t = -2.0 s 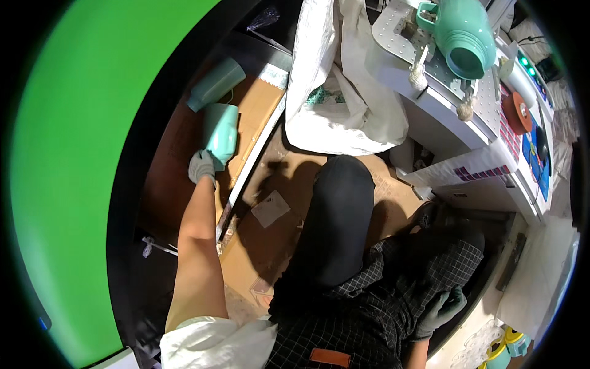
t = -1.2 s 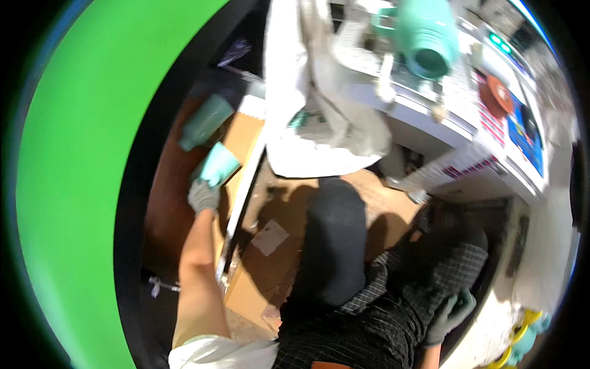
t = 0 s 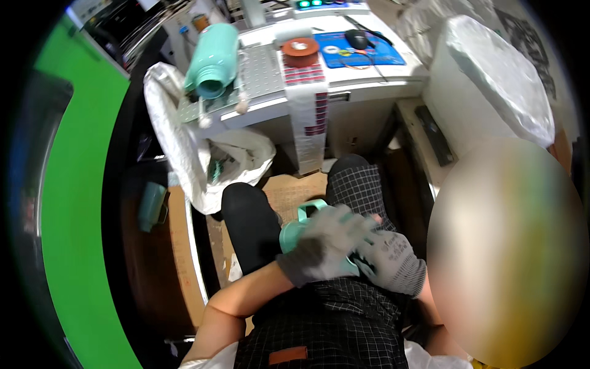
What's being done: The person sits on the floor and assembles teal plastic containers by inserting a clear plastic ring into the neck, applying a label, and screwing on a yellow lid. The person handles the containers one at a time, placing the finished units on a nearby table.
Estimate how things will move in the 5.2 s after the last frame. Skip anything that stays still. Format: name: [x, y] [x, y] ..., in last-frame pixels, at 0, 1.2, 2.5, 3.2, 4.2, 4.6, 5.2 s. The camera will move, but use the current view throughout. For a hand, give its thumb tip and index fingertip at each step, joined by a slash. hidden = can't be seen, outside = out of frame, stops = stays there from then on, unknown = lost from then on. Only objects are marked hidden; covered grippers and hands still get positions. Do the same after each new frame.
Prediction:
teal plastic jug with handle: [309, 235] [298, 245] [308, 242] [313, 246] [369, 243] [402, 204] [392, 201]
left hand: [360, 263]/[373, 215] [298, 260]/[297, 203] [324, 254]/[308, 236] [306, 227]/[313, 211] [341, 205]/[329, 170] [319, 145]/[307, 138] [316, 142]/[311, 129]
right hand: [361, 260]/[358, 247] [407, 216]/[406, 215] [318, 268]/[322, 239] [316, 261]/[321, 242] [421, 259]/[409, 247] [401, 261]/[438, 227] [387, 260]/[429, 226]

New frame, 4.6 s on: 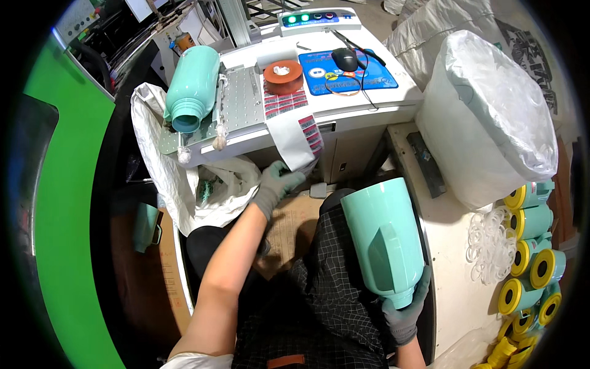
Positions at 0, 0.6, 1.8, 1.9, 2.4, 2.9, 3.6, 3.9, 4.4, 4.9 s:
teal plastic jug with handle: [383, 240] [372, 238] [366, 251] [364, 249] [372, 175] [209, 93] [188, 82] [183, 88] stops
teal plastic jug with handle: [193, 88] [193, 88] [193, 88] [193, 88] [168, 90] [207, 303] [240, 298] [257, 301] [288, 288] [286, 282]
white strip of red labels: [295, 138] [286, 139] [284, 147] stops
small red and white sticker: hidden hidden [339, 230] [341, 226] [373, 120] [153, 95] hidden hidden hidden hidden
left hand: [296, 175]/[285, 166] [289, 178]/[284, 164] [328, 230]/[322, 233] [316, 231]/[303, 232] [184, 134]/[191, 113] [246, 320]/[204, 279] [265, 306]/[240, 268] [238, 296]/[228, 254] [275, 261]/[264, 229] [264, 251]/[265, 222]
right hand: [381, 298]/[423, 261] [367, 298]/[412, 262] [357, 303]/[395, 285] [360, 302]/[401, 279] [421, 246]/[432, 201] [220, 147]/[209, 92] [183, 137]/[173, 108] [318, 230]/[329, 202] [473, 338]/[485, 335] outside/[461, 366]

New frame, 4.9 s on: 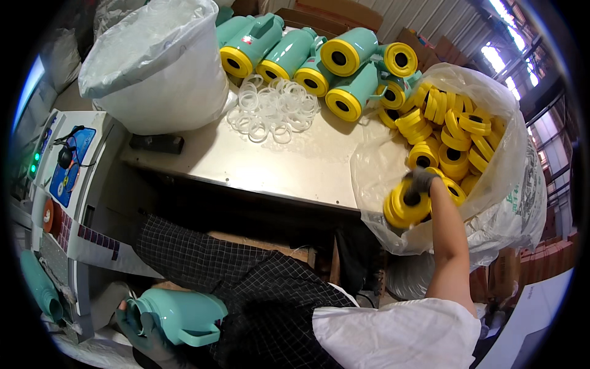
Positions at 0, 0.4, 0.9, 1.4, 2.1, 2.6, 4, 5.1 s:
teal plastic jug with handle: [179, 316] [178, 321] [179, 328] [170, 313] [152, 318] [150, 325] [135, 315] [153, 285]
yellow lid with black center: hidden [395, 186] [365, 170] [197, 238] [160, 265] [172, 266] [184, 246] [187, 206]
yellow lid with black center: [410, 197] [371, 141] stops
left hand: [140, 316]/[124, 301] [139, 325]/[123, 310] [146, 329]/[124, 316] [147, 357]/[141, 346] [167, 333]/[161, 320] [161, 349]/[162, 332] [148, 341]/[147, 330] [149, 343]/[131, 331]
right hand: [405, 193]/[404, 177] [390, 160]/[402, 152] [364, 183]/[360, 175] [200, 229]/[195, 213] [190, 290]/[160, 258] [202, 287]/[179, 264] [209, 190]/[182, 144] [208, 211]/[196, 212]

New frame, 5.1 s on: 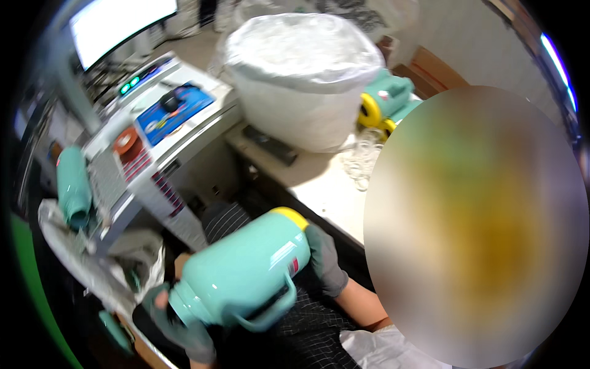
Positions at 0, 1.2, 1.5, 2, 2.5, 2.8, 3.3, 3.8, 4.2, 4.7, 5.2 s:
teal plastic jug with handle: [116, 330] [116, 330] [116, 330] [117, 326] [94, 310] [178, 309] [215, 309] [207, 316] [185, 322] [178, 336] [196, 312]
small teal plastic scrap: hidden hidden hidden hidden hidden [196, 301] [232, 306] [266, 307] [246, 302] [119, 272] hidden
left hand: [180, 308]/[163, 288] [139, 320]/[130, 322] [142, 341]/[136, 348] [131, 332]/[126, 334] [114, 323]/[106, 331] [221, 310]/[183, 306] [285, 302]/[262, 264] [261, 309]/[226, 276] [237, 321]/[199, 296] [242, 335]/[204, 307] [223, 323]/[187, 297]
right hand: [309, 232]/[292, 226] [210, 314]/[201, 309] [221, 305]/[219, 303] [225, 297]/[225, 297] [206, 290]/[201, 287] [240, 276]/[228, 270] [278, 302]/[274, 292] [264, 306]/[254, 299] [239, 299]/[239, 294] [136, 273]/[122, 240] [222, 254]/[222, 252]

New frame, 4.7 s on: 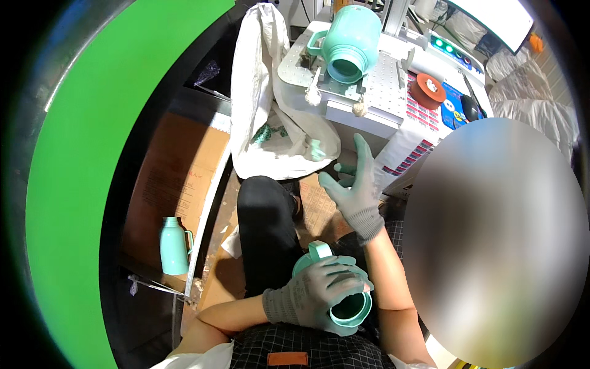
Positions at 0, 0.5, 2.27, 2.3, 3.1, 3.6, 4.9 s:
teal plastic jug with handle: [334, 286] [406, 288] [406, 297] [404, 296] [396, 290] [403, 298] [433, 267]
left hand: [354, 325]/[369, 284] [345, 296]/[360, 256] [359, 287]/[363, 271] [356, 286]/[362, 270] [371, 255]/[380, 247] [388, 277]/[400, 251] [403, 190]/[403, 174]
right hand: [332, 173]/[358, 140] [401, 255]/[401, 252] [356, 296]/[374, 281] [354, 298]/[373, 283] [354, 284]/[363, 273] [372, 309]/[392, 303] [395, 311]/[440, 298]

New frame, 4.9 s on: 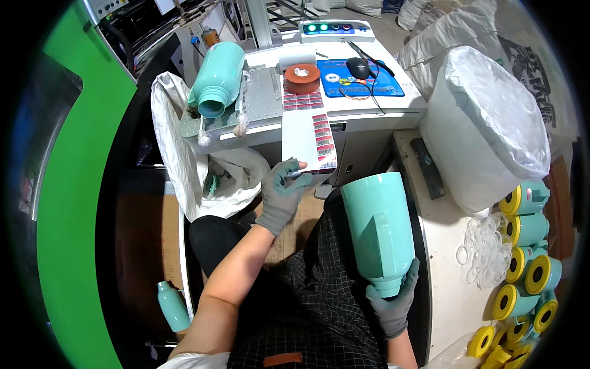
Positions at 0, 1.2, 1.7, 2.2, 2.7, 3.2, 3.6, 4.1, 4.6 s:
teal plastic jug with handle: [218, 78] [218, 78] [211, 75] [236, 264] [272, 273] [276, 272] [287, 272] [288, 245] [296, 250]
teal plastic jug with handle: [379, 232] [372, 238] [363, 150] [228, 79] [236, 67] [219, 78] stops
yellow lid with black center: [480, 341] [480, 341] [480, 341] [480, 341] [480, 341] [480, 341] [483, 344] [444, 262] [355, 247]
white strip of red labels: [308, 138] [304, 157] stops
small red and white sticker: hidden hidden hidden hidden hidden hidden hidden [303, 262] [309, 238]
small red and white sticker: hidden [357, 214] [341, 113] hidden hidden hidden hidden hidden hidden
left hand: [309, 177]/[302, 163] [317, 218]/[304, 212] [213, 111]/[224, 94] [259, 280]/[230, 233] [284, 282]/[267, 242] [244, 260]/[246, 228] [273, 260]/[270, 217] [218, 217]/[232, 215] [244, 238]/[256, 232]
right hand: [367, 290]/[414, 258] [360, 295]/[406, 265] [366, 223]/[418, 181] [237, 124]/[217, 89] [223, 106]/[208, 86] [366, 229]/[384, 204] [475, 339]/[489, 340] [458, 262]/[456, 251] [347, 282]/[361, 241]

